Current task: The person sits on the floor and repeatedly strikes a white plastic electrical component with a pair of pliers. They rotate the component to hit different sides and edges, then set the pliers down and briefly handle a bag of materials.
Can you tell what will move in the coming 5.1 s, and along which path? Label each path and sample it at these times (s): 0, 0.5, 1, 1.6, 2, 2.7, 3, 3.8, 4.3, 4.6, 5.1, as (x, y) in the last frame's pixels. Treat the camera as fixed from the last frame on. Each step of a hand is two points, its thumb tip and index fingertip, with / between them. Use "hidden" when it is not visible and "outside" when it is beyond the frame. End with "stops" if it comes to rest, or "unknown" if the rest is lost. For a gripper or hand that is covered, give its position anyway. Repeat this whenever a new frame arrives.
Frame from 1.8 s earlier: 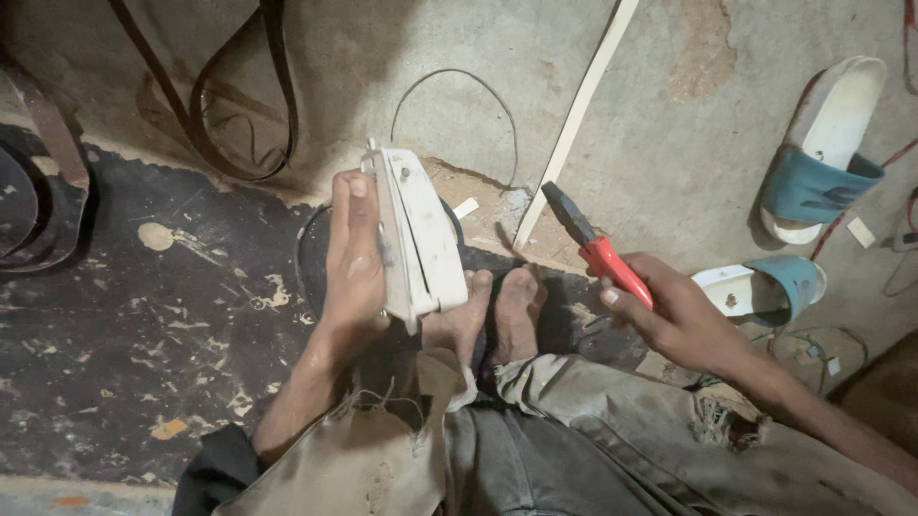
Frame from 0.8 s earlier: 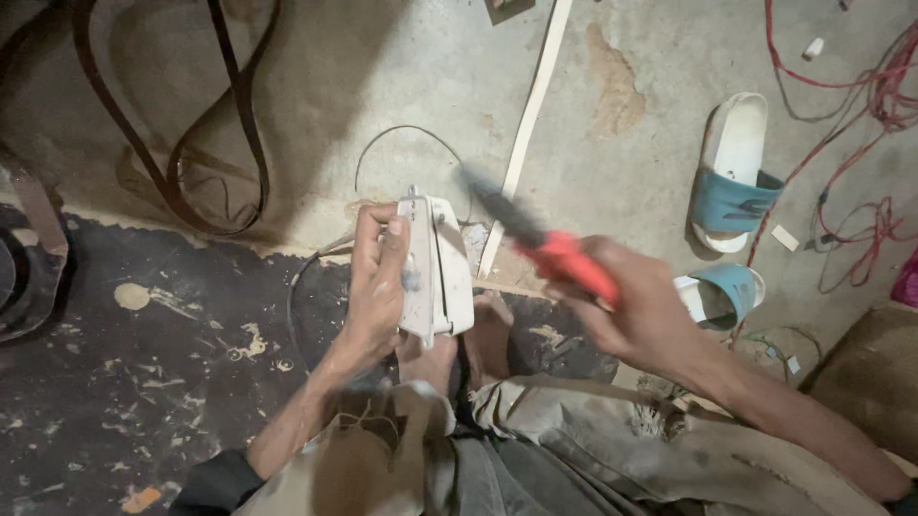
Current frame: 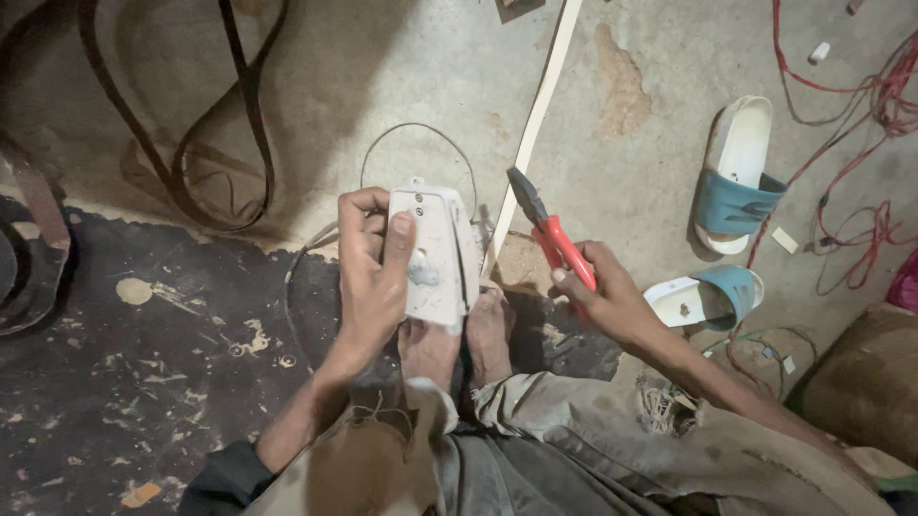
white plastic electrical component with black cable: (435, 258) (503, 252) (418, 217) (424, 235) (422, 238) (426, 288) (407, 295) (216, 328) (351, 285) (408, 285) (401, 264)
red-handled pliers: (551, 231) (528, 198) (562, 261) (549, 286) (550, 290) (549, 337) (534, 316) (586, 283) (580, 232) (579, 195) (573, 203)
left hand: (412, 221)/(398, 204) (509, 289)/(488, 202) (474, 266)/(390, 182) (431, 248)/(406, 200) (437, 253)/(403, 208) (467, 334)/(400, 277) (414, 289)/(383, 283) (456, 313)/(455, 309) (386, 315)/(332, 282) (463, 338)/(382, 269) (305, 207)/(353, 213)
right hand: (548, 274)/(553, 264) (538, 271)/(526, 246) (588, 321)/(567, 301) (597, 354)/(573, 334) (597, 358)/(574, 339) (578, 371)/(562, 344) (586, 358)/(570, 305) (604, 323)/(601, 290) (597, 265)/(600, 264) (595, 236)/(599, 225) (569, 245)/(576, 185)

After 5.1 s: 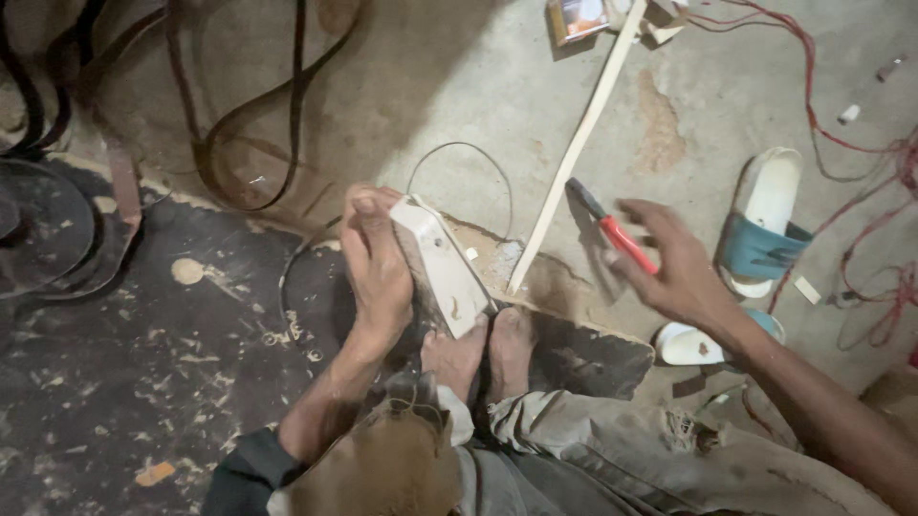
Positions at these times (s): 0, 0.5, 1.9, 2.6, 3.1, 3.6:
white plastic electrical component with black cable: (439, 267) (547, 264) (575, 239) (634, 234) (669, 229) (624, 228)
red-handled pliers: (608, 225) (668, 225) (668, 225) (668, 225) (668, 225) hidden
left hand: (361, 202)/(399, 215) (563, 294)/(548, 203) (530, 297)/(520, 224) (553, 275)/(540, 257) (549, 297)/(538, 284) (505, 268)/(504, 282)
right hand: (595, 268)/(606, 212) (539, 309)/(555, 216) (599, 245)/(568, 219) (711, 209)/(607, 196) (757, 233)/(645, 192) (634, 227)/(624, 212)

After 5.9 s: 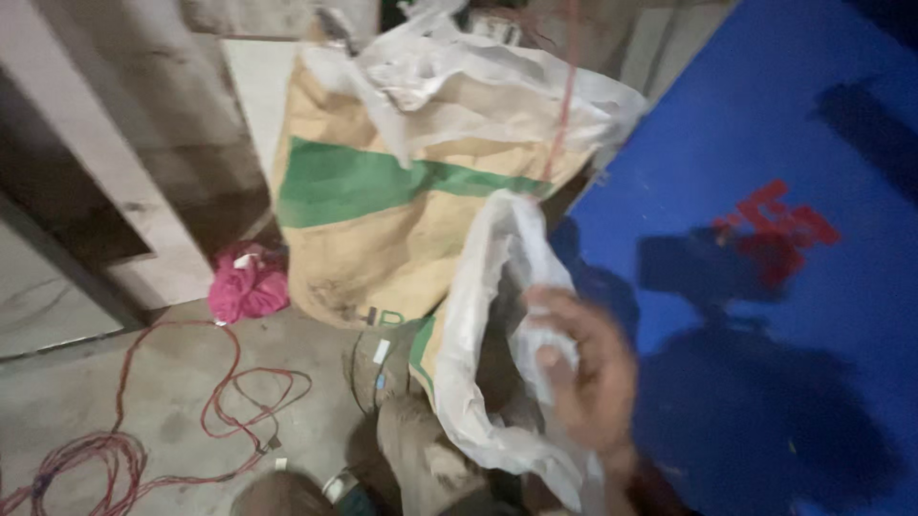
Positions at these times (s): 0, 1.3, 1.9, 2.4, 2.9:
small tan sack with plastic liner: (495, 358) (511, 397) (542, 385) (565, 371) (565, 371)
large tan sack with green stripe: (423, 179) (423, 179) (423, 179) (423, 179) (359, 145)
red cord: (565, 107) (565, 107) (346, 489) (330, 426) hidden
right hand: (551, 343)/(555, 299) (440, 404)/(437, 369) outside/(449, 485) (673, 499)/(648, 441) unknown

